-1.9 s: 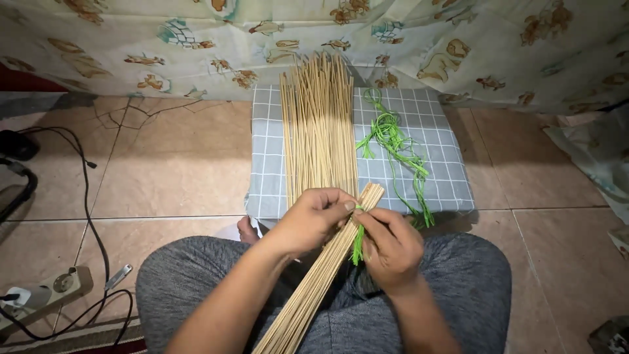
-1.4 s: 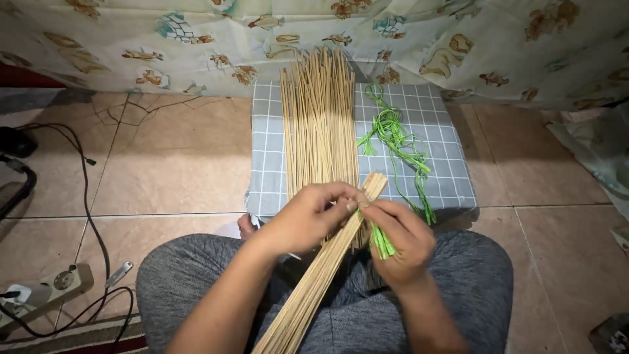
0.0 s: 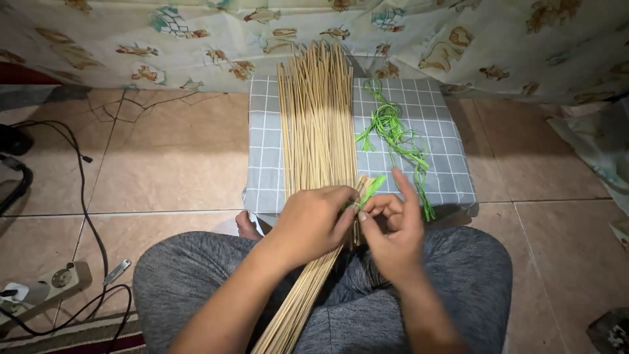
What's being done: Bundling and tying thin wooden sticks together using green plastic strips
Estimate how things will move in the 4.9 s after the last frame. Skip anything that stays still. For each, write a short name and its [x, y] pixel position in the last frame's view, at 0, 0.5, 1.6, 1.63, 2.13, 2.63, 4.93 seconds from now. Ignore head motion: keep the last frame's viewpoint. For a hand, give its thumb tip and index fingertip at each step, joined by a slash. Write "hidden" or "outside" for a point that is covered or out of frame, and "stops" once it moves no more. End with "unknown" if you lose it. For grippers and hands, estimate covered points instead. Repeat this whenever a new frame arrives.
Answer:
bundle of wooden sticks: [311, 278] [312, 275] [314, 277] [314, 276] [311, 276] [321, 280] [436, 125]
green plastic strip: [367, 195] [358, 202] [358, 216] [358, 218] [352, 210] [355, 218] [449, 182]
left hand: [351, 209]/[353, 202] [349, 207]/[356, 211] [345, 200]/[339, 206] [346, 201]/[340, 207] [337, 193]/[336, 202] [336, 191]/[341, 194] unknown
right hand: [363, 215]/[397, 169] [360, 217]/[363, 203] [383, 214]/[371, 220] [383, 215]/[371, 223] [376, 225]/[379, 243] [354, 231]/[341, 223] [440, 183]/[455, 169]

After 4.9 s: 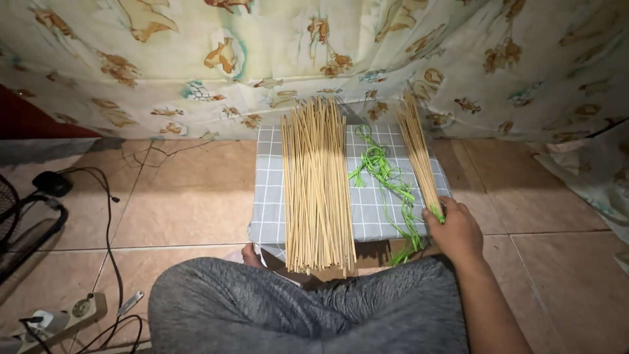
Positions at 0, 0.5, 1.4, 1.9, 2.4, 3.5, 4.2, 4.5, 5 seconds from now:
right hand: [428, 214]/[443, 201] [430, 205]/[452, 199] [365, 249]/[370, 224] [353, 259]/[356, 234] [315, 281]/[322, 241] [306, 290]/[304, 251] [308, 288]/[313, 243] [310, 287]/[315, 246] [320, 277]/[334, 239]

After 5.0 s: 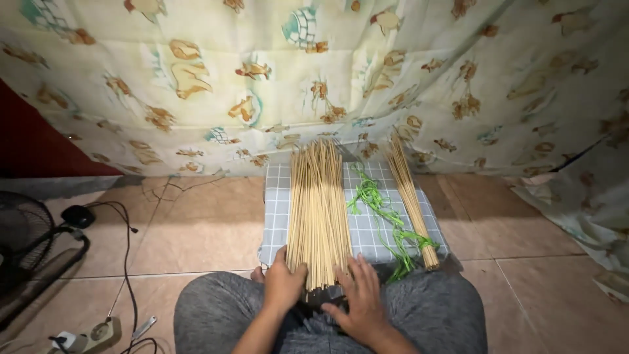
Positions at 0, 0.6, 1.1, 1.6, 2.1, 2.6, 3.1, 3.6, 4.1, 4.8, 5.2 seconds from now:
bundle of wooden sticks: hidden hidden [292, 213] [294, 214] [295, 204] [299, 211] [317, 222] [368, 177] [369, 163] [285, 163] [280, 165]
left hand: [301, 265]/[284, 245] [298, 272]/[282, 250] [294, 274]/[280, 253] [299, 266]/[289, 258] [304, 269]/[288, 249] [297, 312]/[287, 280] [315, 345]/[298, 308] [336, 299]/[326, 274] [328, 247]/[323, 228] [299, 205]/[299, 208] [298, 208]/[300, 211]
right hand: [323, 301]/[336, 264] [313, 306]/[323, 265] [309, 318]/[311, 275] [309, 313]/[308, 275] [314, 310]/[310, 272] [323, 284]/[324, 250] [323, 253]/[303, 253] [328, 237]/[331, 227] [317, 193]/[323, 179] [375, 277]/[381, 267] [362, 276]/[371, 262]

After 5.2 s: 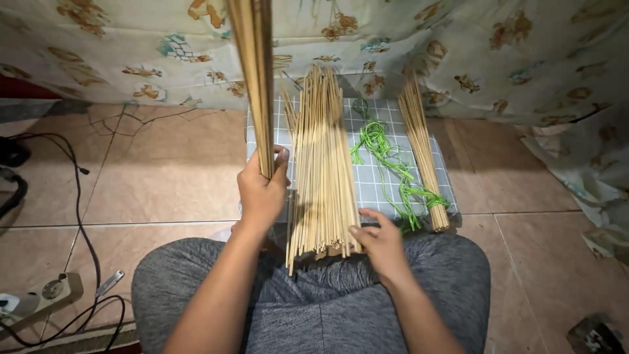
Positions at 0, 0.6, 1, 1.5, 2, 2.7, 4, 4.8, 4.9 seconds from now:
bundle of wooden sticks: [258, 93] [271, 102] [272, 100] [279, 123] [231, 109] [283, 94] [332, 89] [272, 114] [253, 106]
green plastic strip: hidden hidden hidden hidden hidden [405, 165] [377, 130] [333, 191] [360, 208]
thin wooden stick: hidden [355, 176] [364, 160] [326, 181] hidden hidden hidden hidden hidden
left hand: [284, 154]/[286, 158] [287, 153]/[287, 162] [288, 155]/[292, 160] [313, 170]/[324, 164] [284, 149]/[286, 146] [298, 153]/[298, 142] [337, 156]/[338, 167] [314, 143]/[309, 165] [297, 136]/[292, 160]
right hand: [355, 231]/[365, 214] [358, 224]/[359, 222] [379, 221]/[373, 222] [338, 219]/[329, 222] [357, 217]/[356, 203] [417, 148]/[418, 138] [420, 145]/[400, 133] [330, 212]/[324, 195] [358, 192]/[351, 181]

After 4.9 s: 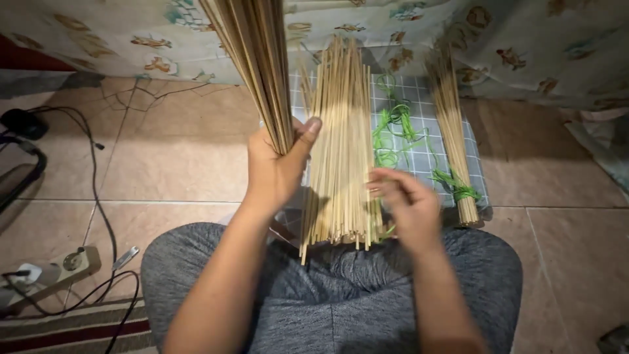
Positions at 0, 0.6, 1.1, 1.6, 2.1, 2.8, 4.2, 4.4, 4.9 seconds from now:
bundle of wooden sticks: [267, 84] [269, 77] [279, 81] [290, 80] [287, 83] [226, 95] [160, 184] [156, 220] [220, 245]
green plastic strip: [381, 202] [394, 202] [392, 205] [391, 206] [389, 206] [382, 168] [356, 201] [360, 195] [399, 217]
left hand: [316, 120]/[310, 147] [298, 124]/[300, 123] [311, 134]/[307, 131] [310, 134]/[311, 128] [307, 136]/[309, 132] [310, 129]/[328, 133] [353, 265]/[317, 258] [347, 263]/[314, 262] [386, 271]/[355, 261]
right hand: [381, 185]/[372, 172] [405, 174]/[394, 170] [396, 176]/[389, 171] [396, 177]/[390, 173] [395, 178]/[388, 174] [357, 201]/[364, 180] [345, 246]/[352, 239] [362, 262]/[355, 223] [464, 266]/[387, 214]

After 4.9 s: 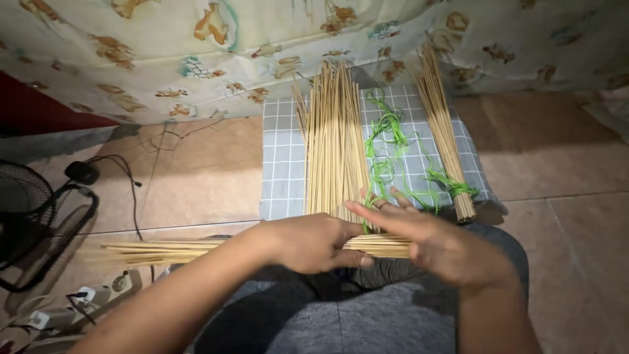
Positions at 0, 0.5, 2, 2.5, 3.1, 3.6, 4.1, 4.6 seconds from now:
bundle of wooden sticks: [216, 251] [217, 255] [165, 278] [184, 253] [170, 250] [176, 276] [162, 270] [146, 282]
green plastic strip: [370, 211] [348, 176] [407, 238] [401, 273] [394, 266] [364, 228] [350, 238] [330, 209]
left hand: [366, 263]/[343, 258] [353, 216]/[358, 213] [346, 267]/[338, 249] [363, 270]/[354, 260] [354, 267]/[343, 264] [333, 233]/[325, 228] [320, 243]/[314, 237] [298, 224]/[292, 216]
right hand: [414, 247]/[358, 210] [395, 217]/[384, 177] [391, 260]/[380, 242] [430, 231]/[415, 221] [420, 270]/[422, 258] [432, 293]/[416, 281] [409, 301]/[402, 293] [395, 304]/[396, 302]

